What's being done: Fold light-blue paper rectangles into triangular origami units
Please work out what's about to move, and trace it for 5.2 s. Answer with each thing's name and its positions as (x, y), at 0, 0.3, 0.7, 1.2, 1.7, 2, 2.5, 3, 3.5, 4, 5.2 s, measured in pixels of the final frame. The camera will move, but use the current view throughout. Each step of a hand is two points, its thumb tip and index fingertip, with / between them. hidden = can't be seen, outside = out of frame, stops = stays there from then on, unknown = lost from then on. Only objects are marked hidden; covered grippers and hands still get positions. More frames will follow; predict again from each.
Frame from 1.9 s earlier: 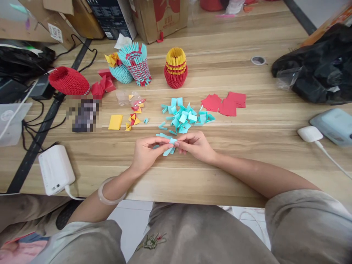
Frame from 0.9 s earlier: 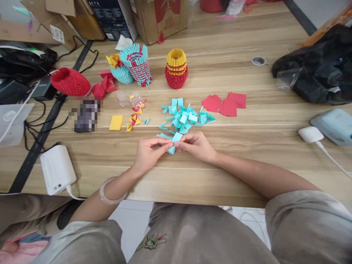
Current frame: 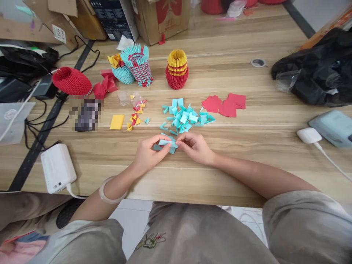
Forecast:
light-blue paper rectangle: (169, 143) (173, 143) (171, 146) (174, 144) (175, 144) (175, 144) (175, 144) (175, 143) (175, 143) (175, 144) (184, 133)
left hand: (171, 145)/(170, 142) (169, 144)/(170, 146) (169, 142)/(170, 145) (172, 146)/(174, 144) (173, 146)/(173, 144) (173, 146)/(174, 145) (172, 146)/(173, 147) (172, 145)/(172, 146) (173, 145)/(173, 144) (174, 147)/(172, 149) (166, 153)/(166, 144)
right hand: (176, 143)/(177, 147) (178, 141)/(178, 144) (176, 149)/(173, 153) (176, 146)/(176, 143) (177, 145)/(178, 144) (177, 146)/(178, 144) (177, 145)/(178, 145) (178, 146)/(178, 144) (177, 146)/(178, 145) (177, 147)/(179, 149) (183, 129)/(189, 132)

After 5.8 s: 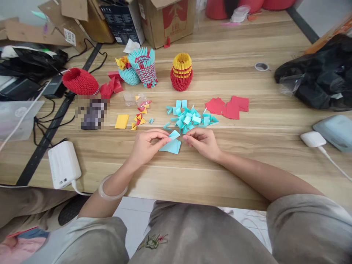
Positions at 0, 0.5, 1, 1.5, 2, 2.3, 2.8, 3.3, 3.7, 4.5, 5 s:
light-blue paper rectangle: (173, 136) (179, 142) (178, 145) (178, 145) (177, 146) (178, 144) (179, 141) (182, 139) (174, 142) (177, 147) (178, 143)
left hand: (170, 140)/(170, 140) (179, 147)/(177, 142) (178, 145)/(177, 140) (178, 145)/(178, 140) (177, 145)/(179, 141) (178, 146)/(178, 143) (177, 145)/(177, 144) (176, 145)/(176, 145) (175, 143)/(174, 136) (176, 144)/(175, 145) (178, 149)/(178, 144)
right hand: (182, 137)/(185, 141) (179, 143)/(181, 151) (180, 140)/(181, 147) (179, 141)/(182, 147) (179, 143)/(181, 146) (182, 139)/(184, 143) (179, 142)/(182, 147) (176, 148)/(177, 151) (181, 141)/(181, 144) (178, 151)/(176, 145) (181, 144)/(183, 142)

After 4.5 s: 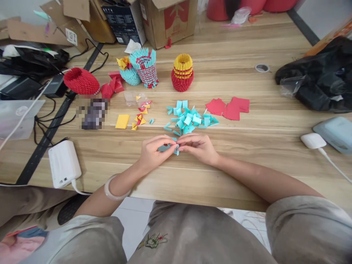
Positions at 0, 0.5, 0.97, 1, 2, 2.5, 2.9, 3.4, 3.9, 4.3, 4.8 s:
light-blue paper rectangle: hidden hidden hidden hidden (169, 145) (170, 142) (176, 142) (178, 145) stops
left hand: (176, 145)/(176, 146) (178, 149)/(178, 144) (177, 146)/(178, 146) (177, 146)/(178, 146) (169, 151)/(171, 143) (168, 144)/(169, 145) (174, 144)/(173, 143) (180, 146)/(175, 146) (178, 146)/(177, 140) stops
right hand: (179, 151)/(176, 145) (182, 144)/(183, 143) (182, 144)/(183, 143) (182, 144)/(183, 143) (204, 115)/(196, 113) (201, 124)/(194, 125) (179, 145)/(176, 145) (179, 142)/(180, 148) (180, 140)/(181, 145) (182, 139)/(182, 145) (178, 144)/(181, 150)

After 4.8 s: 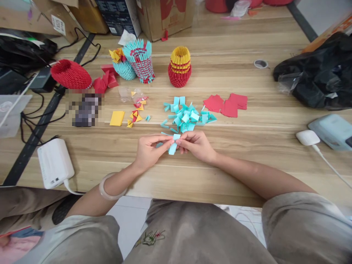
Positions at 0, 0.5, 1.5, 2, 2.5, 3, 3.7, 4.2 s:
left hand: (174, 143)/(175, 139) (175, 142)/(173, 140) (169, 141)/(168, 144) (174, 144)/(172, 146) (174, 144)/(173, 144) (173, 143)/(174, 142) (173, 143)/(174, 135) (173, 144)/(173, 135)

